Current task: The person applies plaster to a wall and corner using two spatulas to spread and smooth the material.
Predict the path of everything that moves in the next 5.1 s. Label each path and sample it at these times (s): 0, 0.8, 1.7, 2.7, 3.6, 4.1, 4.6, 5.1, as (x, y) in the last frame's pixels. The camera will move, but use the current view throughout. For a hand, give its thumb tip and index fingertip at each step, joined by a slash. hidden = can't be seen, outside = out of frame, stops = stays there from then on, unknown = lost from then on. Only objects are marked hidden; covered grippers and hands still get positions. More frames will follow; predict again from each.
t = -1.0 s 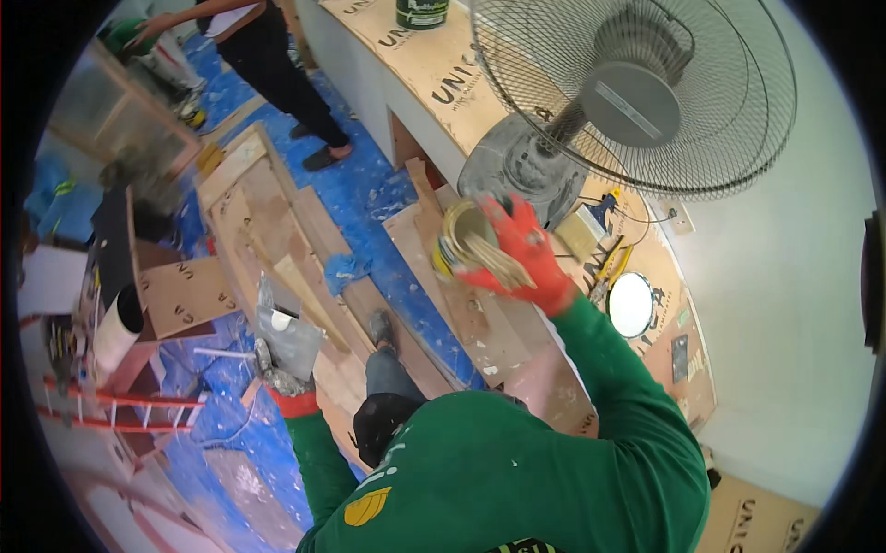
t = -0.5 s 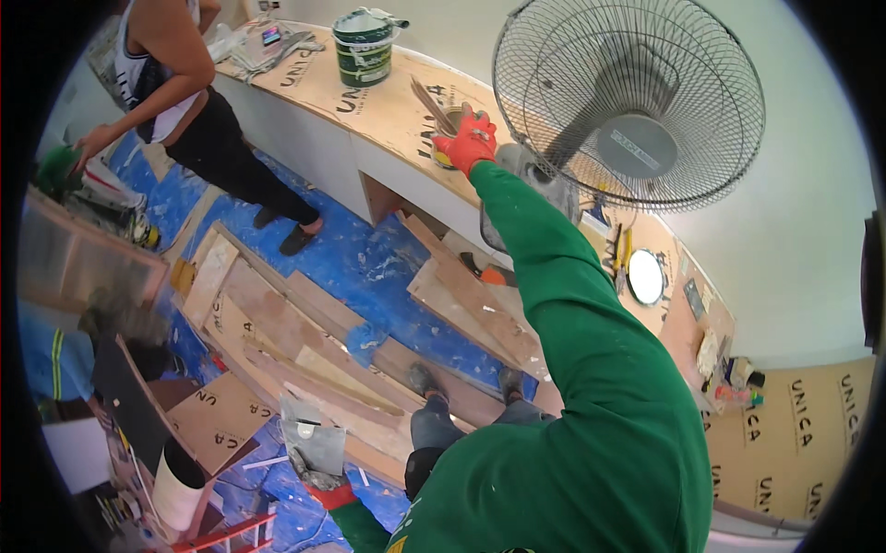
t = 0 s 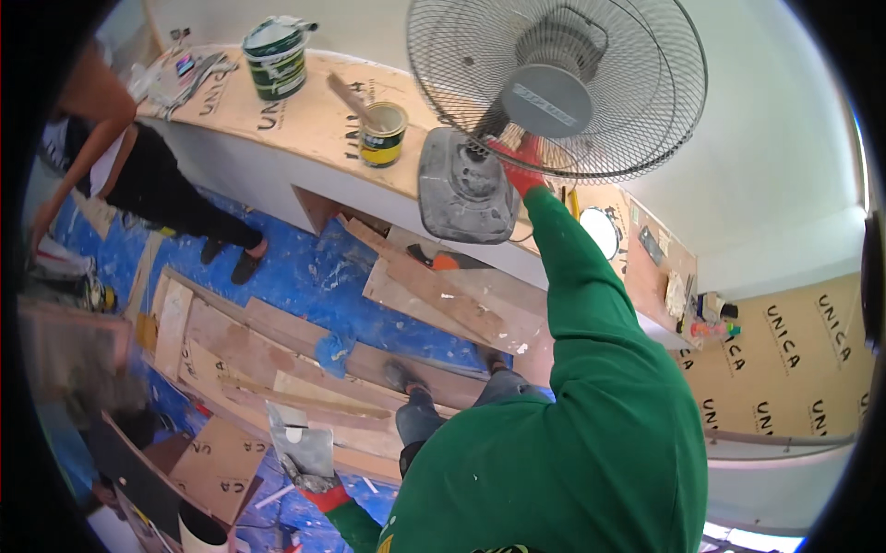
gray electric desk fan: (515, 111) (696, 195) (718, 286) (721, 275) stops
pair of metal plaster spatulas: (300, 445) (375, 374) (538, 300) (494, 331) (520, 306) (375, 421) (283, 480) (195, 388)
round plaster-coated bucket lid: (598, 232) (598, 232) (598, 232) (598, 232) (658, 294) (578, 288) (341, 287) (279, 118)
yellow-handled snips: (569, 202) (569, 202) (569, 202) (563, 221) hidden hidden hidden (336, 98)
left hand: (300, 459)/(278, 452) (387, 397)/(352, 379) (544, 311)/(518, 288) (502, 366)/(468, 343) (509, 308)/(501, 290) (358, 444)/(350, 419) (296, 494)/(270, 489) (203, 379)/(178, 378)
right hand: (494, 145)/(516, 122) (686, 160)/(687, 146) (699, 265)/(705, 261) (593, 243)/(589, 234) (651, 298)/(651, 291) (573, 270)/(564, 262) (366, 258)/(363, 255) (312, 117)/(332, 114)

